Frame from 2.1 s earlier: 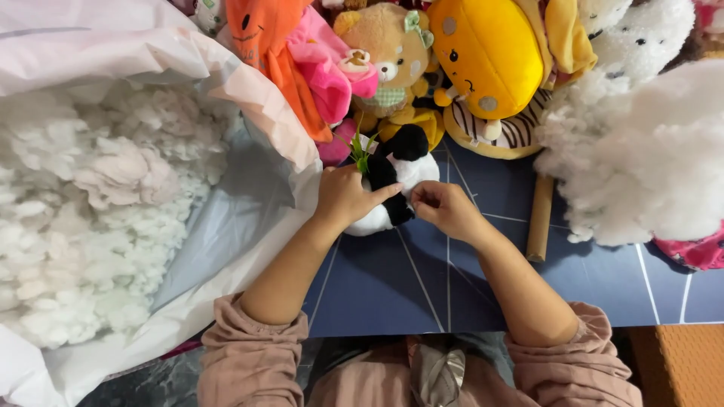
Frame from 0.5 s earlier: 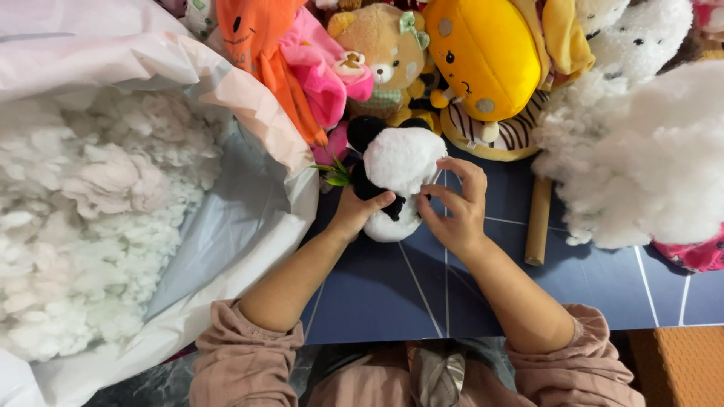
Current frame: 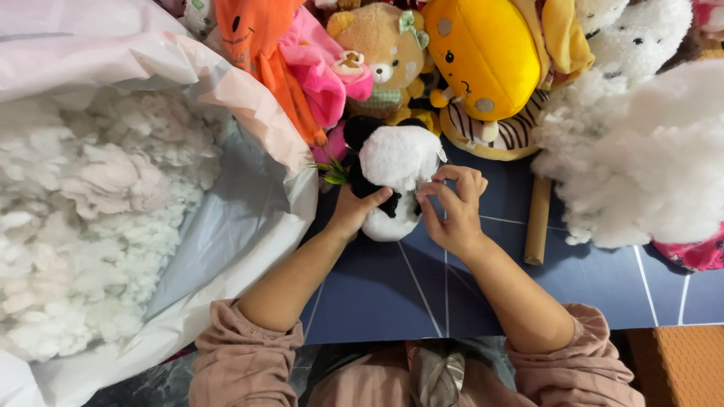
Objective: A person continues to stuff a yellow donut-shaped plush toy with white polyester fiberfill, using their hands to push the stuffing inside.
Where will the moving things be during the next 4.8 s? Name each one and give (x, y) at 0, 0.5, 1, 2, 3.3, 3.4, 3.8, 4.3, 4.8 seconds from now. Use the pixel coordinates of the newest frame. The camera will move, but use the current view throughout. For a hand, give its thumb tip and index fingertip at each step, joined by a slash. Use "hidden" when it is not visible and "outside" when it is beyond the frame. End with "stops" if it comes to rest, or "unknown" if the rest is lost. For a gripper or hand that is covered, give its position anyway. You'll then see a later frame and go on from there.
left hand: (397, 191)/(366, 160) (392, 188)/(369, 163) (384, 183)/(364, 164) (387, 170)/(355, 159) (407, 211)/(374, 165) (407, 212)/(374, 164) (401, 207)/(379, 167) (408, 209)/(378, 165) (406, 210)/(386, 169)
right hand: (419, 193)/(421, 195) (423, 206)/(414, 209) (411, 200)/(419, 185) (428, 180)/(435, 175) (421, 187)/(423, 193) (431, 182)/(430, 188) (424, 205)/(425, 204) (432, 190)/(431, 192) (414, 206)/(416, 205)

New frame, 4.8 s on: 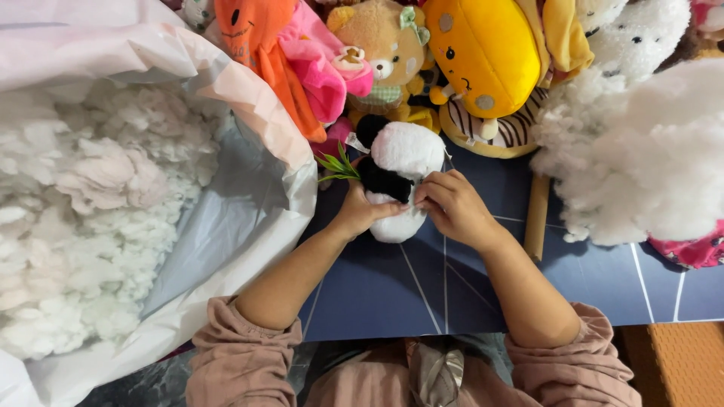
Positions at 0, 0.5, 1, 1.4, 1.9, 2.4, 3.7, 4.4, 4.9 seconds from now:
panda plush with green leaves: (397, 179) (404, 181) (395, 182) (435, 166) (419, 171) (412, 172) (406, 170) (401, 158) (404, 159)
left hand: (405, 207)/(385, 166) (404, 205)/(379, 157) (391, 167)/(382, 162) (376, 185)/(389, 187) (407, 217)/(385, 160) (411, 205)/(373, 142) (401, 209)/(369, 162) (403, 192)/(372, 164) (395, 199)/(373, 166)
right hand: (413, 202)/(415, 201) (425, 185)/(423, 180) (443, 193)/(427, 157) (438, 202)/(475, 136) (437, 187)/(440, 148) (421, 192)/(437, 144) (419, 202)/(436, 170) (436, 173)/(437, 158) (430, 199)/(436, 162)

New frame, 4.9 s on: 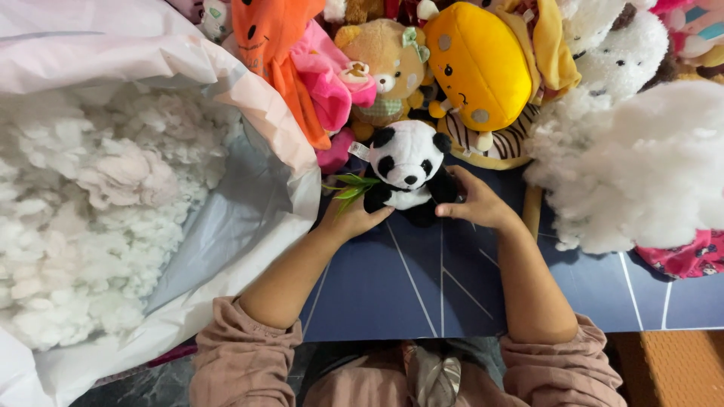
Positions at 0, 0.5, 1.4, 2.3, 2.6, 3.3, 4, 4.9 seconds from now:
panda plush with green leaves: (406, 170) (408, 166) (405, 165) (402, 164) (429, 78) outside outside outside
left hand: (397, 208)/(376, 176) (396, 207)/(377, 177) (384, 191)/(373, 159) (380, 184)/(375, 167) (399, 110)/(382, 101) (381, 1)/outside (382, 23)/outside (398, 178)/(400, 159)
right hand: (431, 209)/(437, 174) (416, 212)/(438, 169) (426, 190)/(439, 172) (440, 166)/(441, 167) (440, 166)/(440, 169) (435, 167)/(439, 171) stops

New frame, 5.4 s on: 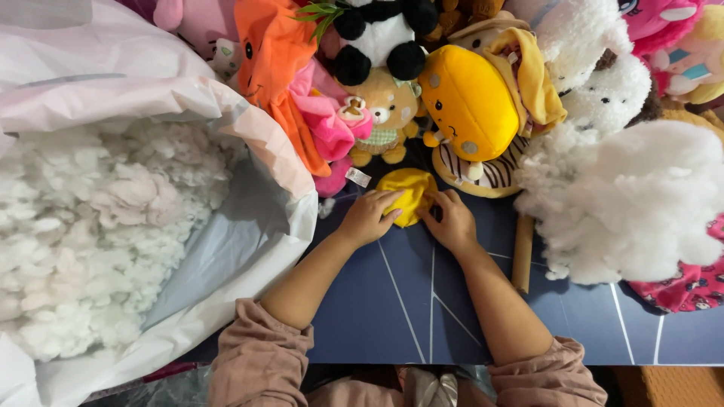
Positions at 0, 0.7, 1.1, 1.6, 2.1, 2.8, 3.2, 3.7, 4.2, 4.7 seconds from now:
small yellow unstuffed plush shell: (406, 196) (403, 215) (408, 211) (413, 207) (409, 210) (406, 208) (409, 208) (419, 209) (419, 209) (409, 229)
tiny white fiberfill scrap: (326, 207) (326, 207) (326, 207) (326, 207) (326, 207) hidden hidden (367, 235) (389, 236) (418, 226)
left hand: (401, 210)/(407, 190) (398, 208)/(398, 193) (389, 199)/(382, 189) (384, 200)/(390, 184) (398, 200)/(394, 201) (323, 203)/(325, 203) (336, 218)/(339, 217) (352, 198)/(361, 187) (380, 196)/(384, 184) (402, 216)/(405, 202)
right hand: (419, 211)/(426, 195) (421, 210)/(420, 188) (439, 196)/(415, 201) (436, 195)/(437, 186) (411, 208)/(423, 198) (429, 193)/(432, 190) (437, 191)/(437, 193) (388, 236)/(368, 232) (394, 234)/(381, 233) (421, 226)/(418, 216)

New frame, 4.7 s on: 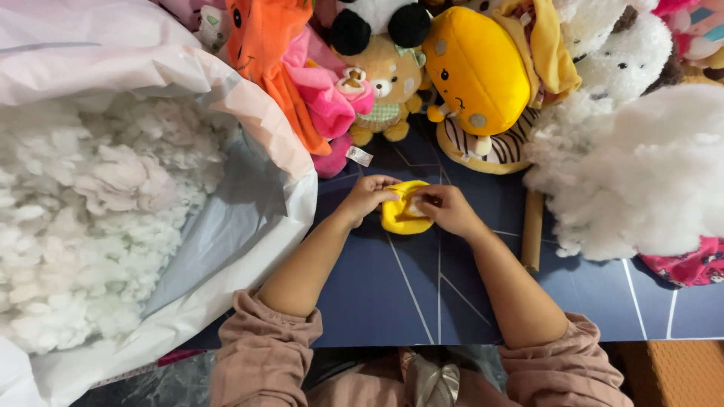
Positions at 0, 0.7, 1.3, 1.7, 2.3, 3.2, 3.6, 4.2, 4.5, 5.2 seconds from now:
small yellow unstuffed plush shell: (406, 208) (410, 190) (419, 202) (417, 200) (419, 193) (419, 200) (411, 184) (418, 180) (407, 187) (430, 194)
tiny white fiberfill scrap: (415, 206) (421, 196) (427, 186) (408, 198) (418, 198) hidden hidden hidden hidden hidden
left hand: (399, 195)/(402, 182) (391, 178)/(384, 172) (406, 200)/(406, 193) (405, 192)/(404, 190) (417, 203)/(415, 196) (400, 190)/(406, 179) (387, 185)/(385, 160) (406, 190)/(407, 171) (401, 193)/(395, 182) (413, 201)/(439, 183)
right hand: (419, 205)/(415, 195) (419, 205)/(413, 194) (421, 187)/(427, 183) (411, 205)/(412, 201) (422, 198)/(428, 179) (426, 196)/(435, 169) (438, 198)/(429, 193) (418, 204)/(422, 167) (418, 206)/(409, 187) (543, 168)/(549, 133)

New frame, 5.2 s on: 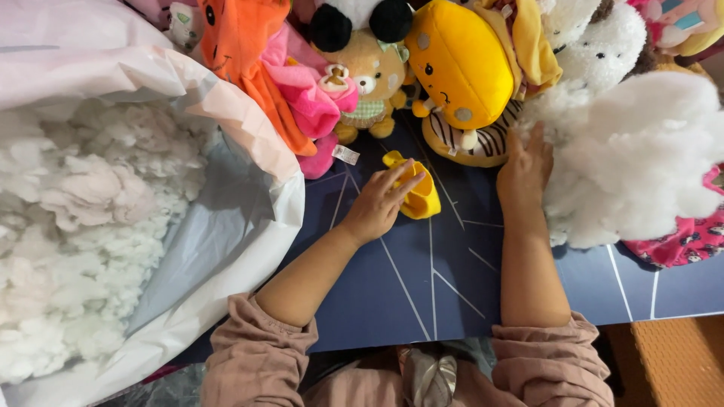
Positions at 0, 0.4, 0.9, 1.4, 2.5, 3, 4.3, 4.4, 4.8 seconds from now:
small yellow unstuffed plush shell: (414, 188) (411, 191) (382, 179) (387, 183) (380, 172) (378, 172) (397, 177) stops
larger white fiberfill tuft: hidden (487, 142) (425, 185) (419, 183) (399, 192) (400, 188) (411, 186) (402, 189) (402, 190)
left hand: (398, 195)/(423, 175) (402, 191)/(397, 189) (382, 182)/(383, 168) (384, 183)/(391, 169) (394, 200)/(397, 178) (390, 199)/(393, 174) (398, 204)/(408, 178) (394, 200)/(402, 173) (396, 202)/(406, 180)
right hand: (524, 156)/(528, 121) (494, 153)/(488, 140) (432, 188)/(428, 172) (424, 191)/(417, 183) (390, 195)/(399, 176) (397, 195)/(394, 179) (401, 193)/(405, 171) (399, 191)/(397, 170) (401, 195)/(407, 176)

